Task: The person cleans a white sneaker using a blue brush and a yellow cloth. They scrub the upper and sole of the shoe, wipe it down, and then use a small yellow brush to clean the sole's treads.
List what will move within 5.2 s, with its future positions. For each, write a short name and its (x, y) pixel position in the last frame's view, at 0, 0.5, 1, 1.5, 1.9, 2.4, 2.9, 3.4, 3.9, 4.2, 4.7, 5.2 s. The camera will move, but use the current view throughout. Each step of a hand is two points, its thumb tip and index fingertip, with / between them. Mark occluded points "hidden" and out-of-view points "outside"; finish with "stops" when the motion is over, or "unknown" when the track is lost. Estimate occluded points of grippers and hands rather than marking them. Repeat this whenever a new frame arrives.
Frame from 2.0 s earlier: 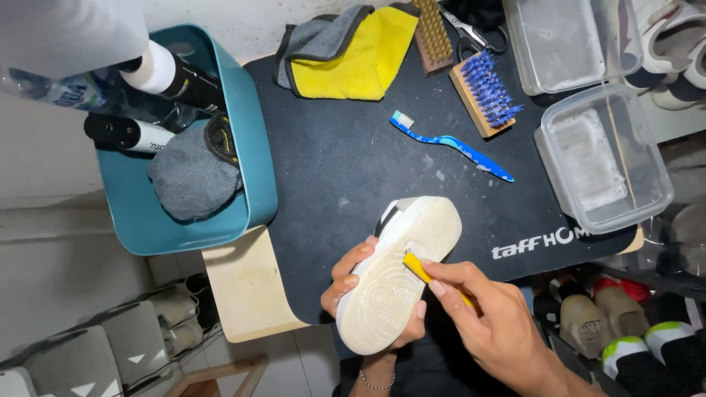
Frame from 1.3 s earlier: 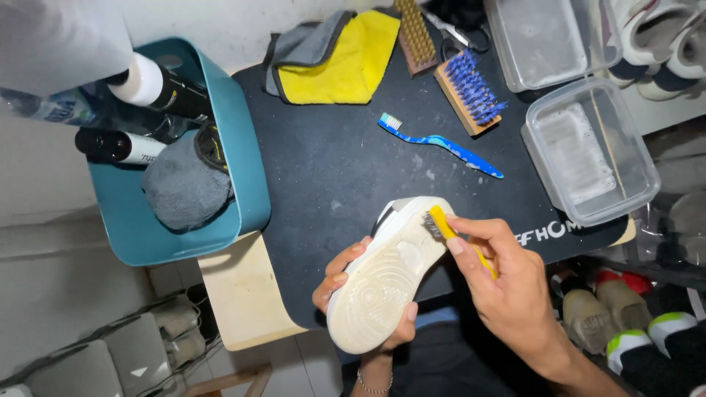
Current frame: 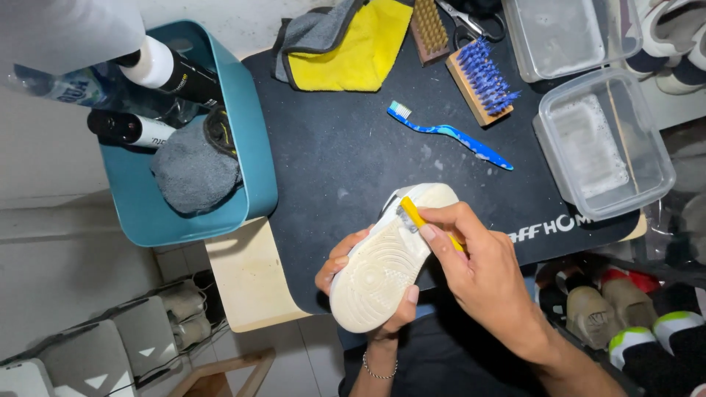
white sneaker: (388, 259) (393, 262) (398, 262) (392, 259) (389, 260) (400, 267) (394, 264) (397, 262) (406, 268) (403, 270) (407, 272) (410, 274)
small yellow brush: (426, 225) (428, 232) (436, 232) (422, 245) (430, 256) (434, 258) (438, 256) (438, 236) (447, 221) (428, 235) (433, 241) (438, 238)
left hand: (414, 294)/(351, 265) (418, 292)/(353, 265) (421, 293)/(358, 267) (413, 293)/(347, 267) (405, 291)/(341, 260) (423, 301)/(355, 273) (411, 297)/(345, 264) (422, 299)/(355, 271) (428, 304)/(366, 281) (427, 302)/(368, 281) (426, 305)/(369, 282) (437, 309)/(384, 293)
right hand: (432, 239)/(424, 226) (436, 245)/(427, 227) (441, 247)/(433, 234) (426, 253)/(415, 245) (435, 263)/(425, 259) (440, 267)/(430, 261) (450, 265)/(441, 253) (442, 257)/(440, 247) (450, 241)/(448, 233) (433, 252)/(429, 243) (437, 257)/(436, 256) (439, 250)/(444, 254)

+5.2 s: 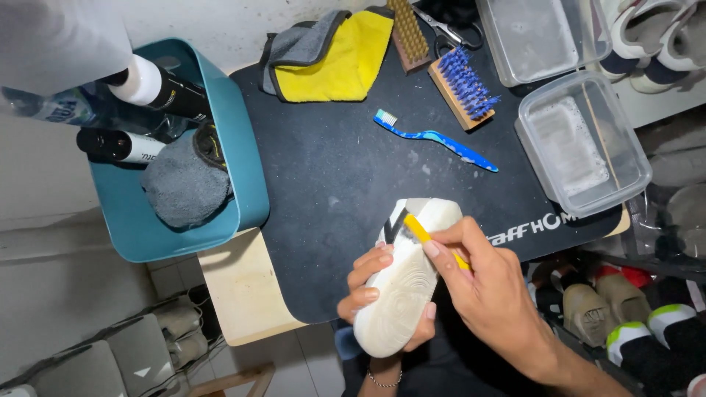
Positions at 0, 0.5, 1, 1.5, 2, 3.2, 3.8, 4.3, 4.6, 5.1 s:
white sneaker: (403, 276) (395, 274) (392, 262) (382, 258) (375, 254) (371, 244) (391, 258) (400, 268) (412, 271) (397, 263)
small yellow brush: (429, 239) (440, 254) (461, 278) (435, 278) (450, 270) (415, 259) (433, 266) (475, 220) (465, 207) (485, 204)
left hand: (431, 309)/(377, 295) (412, 307)/(354, 285) (411, 296)/(345, 272) (399, 286)/(335, 263) (385, 286)/(319, 263) (387, 270)/(319, 262) (406, 289)/(338, 272) (423, 302)/(358, 284) (436, 309)/(375, 297) (404, 306)/(343, 271)
right hand: (431, 251)/(436, 254) (440, 259)/(448, 266) (464, 286)/(469, 293) (438, 283)/(441, 291) (453, 276)/(458, 283) (424, 260)/(428, 260) (442, 267)/(451, 275) (470, 229)/(484, 242) (462, 222)/(480, 229) (482, 211)/(497, 222)

